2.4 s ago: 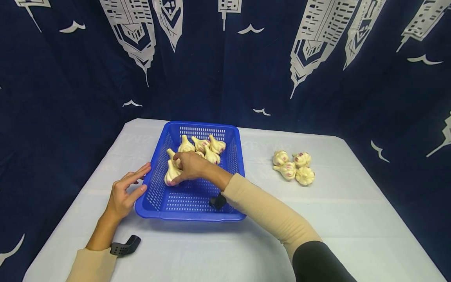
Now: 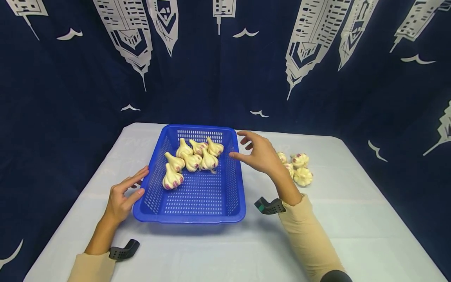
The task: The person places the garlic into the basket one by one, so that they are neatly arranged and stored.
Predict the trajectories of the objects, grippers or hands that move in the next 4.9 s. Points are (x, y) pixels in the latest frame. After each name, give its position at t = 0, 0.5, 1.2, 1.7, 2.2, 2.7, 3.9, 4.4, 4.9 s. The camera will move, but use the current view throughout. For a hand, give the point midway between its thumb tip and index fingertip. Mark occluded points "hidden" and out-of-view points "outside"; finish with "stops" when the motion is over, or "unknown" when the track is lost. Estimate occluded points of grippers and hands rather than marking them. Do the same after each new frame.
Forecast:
white garlic bulb with purple streaks: (289, 169) (289, 169) (289, 169) (289, 169) (284, 171) (284, 174) (283, 175) (282, 171) (280, 166)
right hand: (239, 144) (262, 147) (281, 159) (287, 167) (288, 170) (288, 171) (290, 175) (287, 171) (283, 167)

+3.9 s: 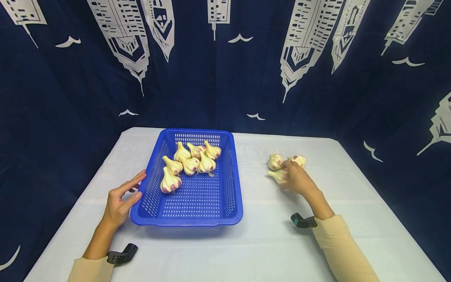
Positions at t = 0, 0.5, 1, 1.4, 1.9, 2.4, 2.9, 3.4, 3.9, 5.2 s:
white garlic bulb with purple streaks: (279, 176) (278, 172) (276, 168) (270, 165) (263, 161) (257, 157) (248, 150) (234, 149) (219, 148) (187, 169)
right hand: (286, 176) (283, 173) (280, 169) (274, 166) (267, 162) (261, 158) (254, 151) (239, 150) (224, 149) (196, 172)

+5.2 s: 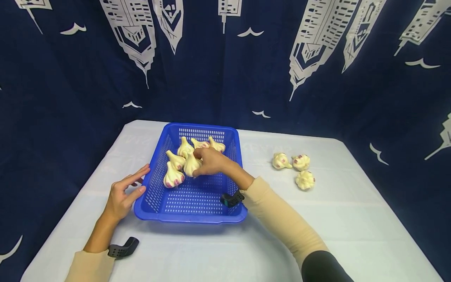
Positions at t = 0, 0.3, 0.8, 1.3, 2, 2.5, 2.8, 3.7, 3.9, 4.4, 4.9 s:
white garlic bulb with purple streaks: (192, 165) (193, 169) (193, 174) stops
right hand: (200, 168) (200, 170) (202, 176) (203, 178) (201, 172) (203, 160) (214, 155) (256, 157) (267, 159) (294, 160) (309, 161)

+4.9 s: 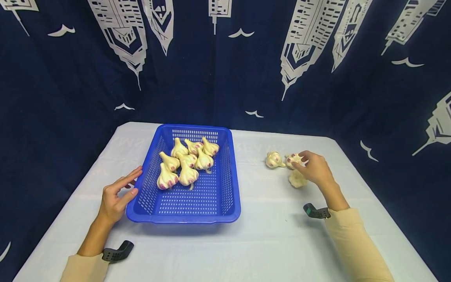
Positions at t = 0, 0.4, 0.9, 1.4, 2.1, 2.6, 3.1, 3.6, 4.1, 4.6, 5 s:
white garlic bulb with purple streaks: (297, 179) (297, 179) (297, 179) (297, 179) (293, 173) (286, 168) (276, 162) (266, 158) (254, 154) (247, 150) (240, 149)
right hand: (301, 160) (304, 165) (301, 171) (299, 172) (293, 168) (286, 167) (277, 162) (267, 158) (253, 156) (245, 146) (242, 143)

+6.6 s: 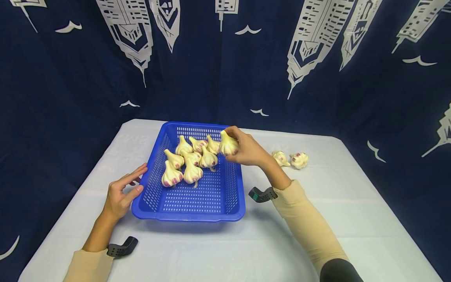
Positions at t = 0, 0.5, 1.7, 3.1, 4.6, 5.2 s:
white garlic bulb with purple streaks: (228, 145) (215, 148) (209, 167) (210, 173) (213, 183) (213, 183)
right hand: (230, 145) (218, 149) (214, 168) (213, 170) (219, 161) (236, 151)

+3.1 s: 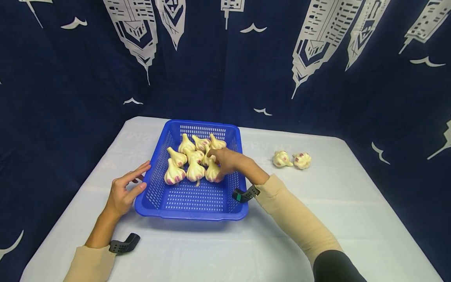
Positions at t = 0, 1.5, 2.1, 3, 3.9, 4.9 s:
white garlic bulb with purple streaks: (214, 172) (216, 182) stops
right hand: (217, 169) (222, 160) (240, 150) (264, 146) (282, 149) (285, 158)

